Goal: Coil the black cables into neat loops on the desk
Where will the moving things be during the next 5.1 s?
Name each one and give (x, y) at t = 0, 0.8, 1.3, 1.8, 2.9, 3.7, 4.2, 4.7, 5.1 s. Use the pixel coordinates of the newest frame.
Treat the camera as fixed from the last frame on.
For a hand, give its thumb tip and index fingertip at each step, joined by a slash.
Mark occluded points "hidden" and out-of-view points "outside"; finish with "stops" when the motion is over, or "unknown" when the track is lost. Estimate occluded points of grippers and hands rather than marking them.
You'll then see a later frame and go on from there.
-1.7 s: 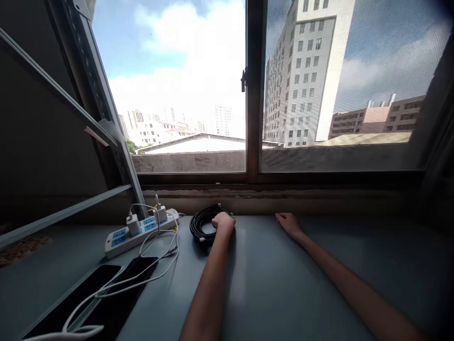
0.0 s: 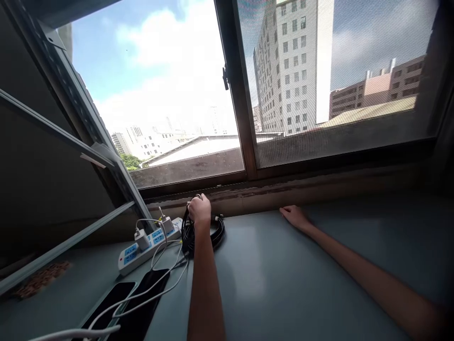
black HDMI cable: (190, 218) (237, 193) (223, 194) (236, 208) (244, 182) (258, 187) (268, 218) (260, 188) (262, 175)
left hand: (202, 196)/(203, 202) (232, 163)/(234, 168) (238, 154)/(246, 164) (194, 155)/(211, 169) (220, 147)/(230, 181) (245, 159)/(252, 196) (236, 169)/(232, 184) (236, 167)/(238, 188) (227, 157)/(226, 184)
right hand: (278, 209)/(283, 215) (279, 184)/(281, 200) (245, 198)/(241, 198) (274, 150)/(281, 162) (246, 180)/(240, 178) (258, 166)/(257, 175) (264, 184)/(254, 184) (268, 170)/(255, 164) (267, 162)/(261, 161)

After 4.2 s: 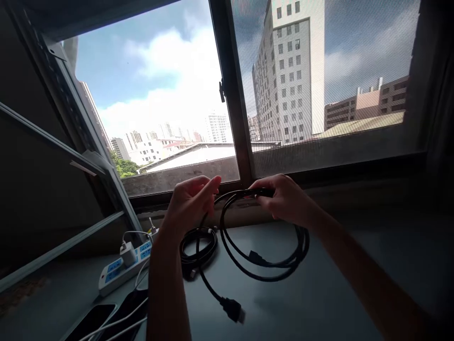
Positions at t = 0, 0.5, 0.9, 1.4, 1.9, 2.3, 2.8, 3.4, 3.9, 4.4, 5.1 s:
black HDMI cable: (259, 237) (252, 203) (254, 189) (282, 176) (277, 176) (272, 165) (244, 174) (251, 188) (253, 206) (256, 199) (253, 198)
left hand: (226, 184)/(223, 198) (229, 179)/(230, 201) (219, 170)/(216, 199) (254, 185)/(251, 200) (269, 201)/(280, 215) (255, 183)/(267, 192) (215, 169)/(220, 181) (230, 169)/(230, 189) (248, 180)/(244, 191) (240, 171)/(239, 188) (239, 165)/(236, 196)
right hand: (257, 199)/(247, 198) (260, 185)/(247, 178) (259, 177)/(253, 175) unknown

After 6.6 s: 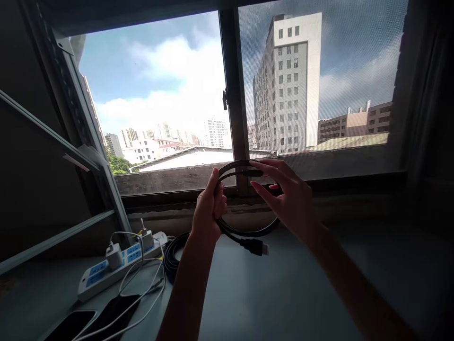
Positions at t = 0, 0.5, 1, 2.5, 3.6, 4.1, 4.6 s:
black HDMI cable: (248, 200) (245, 210) (247, 221) (253, 248) (242, 247) (247, 251) (248, 254)
left hand: (219, 169)/(222, 192) (238, 176)/(238, 195) (246, 186)/(246, 203) (235, 246)/(230, 238) (263, 264)/(266, 256) (270, 256)/(261, 252) (236, 211)/(235, 214)
right hand: (255, 181)/(253, 162) (254, 185)/(255, 175) (250, 193)/(265, 202) (263, 234)/(264, 230) (263, 234)/(266, 232) (262, 227)/(265, 229) (257, 194)/(259, 198)

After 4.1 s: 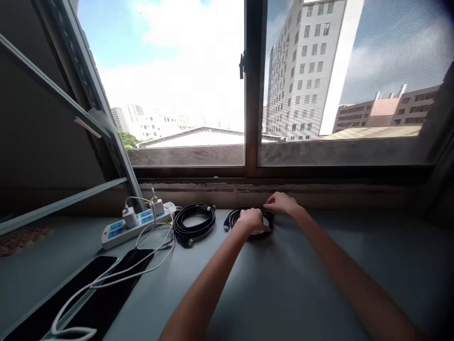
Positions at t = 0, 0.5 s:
left hand: (271, 231)/(263, 227) (243, 187)/(241, 190)
right hand: (265, 205)/(268, 207) (267, 171)/(268, 175)

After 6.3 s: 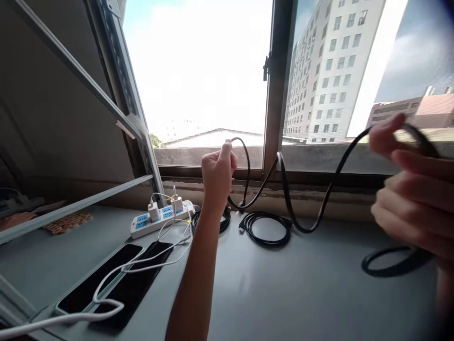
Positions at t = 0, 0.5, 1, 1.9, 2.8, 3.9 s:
thick black cable: (298, 199) (286, 180) (299, 169) (285, 182) (301, 206) (284, 191)
left hand: (233, 141)/(236, 170) (240, 129)/(240, 177) (255, 149)/(261, 193) (320, 201)/(317, 226) (280, 171)/(283, 165) (256, 152)/(240, 171)

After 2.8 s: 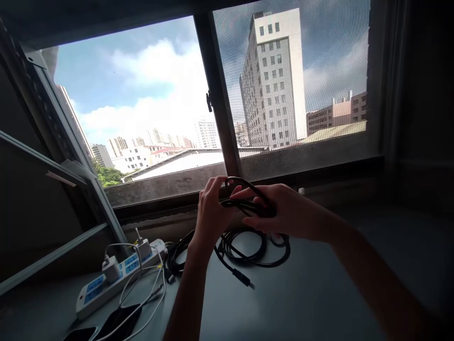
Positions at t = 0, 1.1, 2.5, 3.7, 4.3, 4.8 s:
thick black cable: (252, 223) (233, 214) (256, 210) (238, 196) (247, 204) (233, 199)
left hand: (233, 193)/(234, 186) (203, 183)/(191, 205) (225, 193)/(226, 211) (218, 181)/(221, 184) (234, 186)/(229, 201) (218, 190)/(205, 213)
right hand: (246, 222)/(230, 203) (243, 195)/(246, 186) (256, 190)/(245, 175) (239, 189)/(247, 156) (250, 178)/(241, 167) (247, 186)/(245, 190)

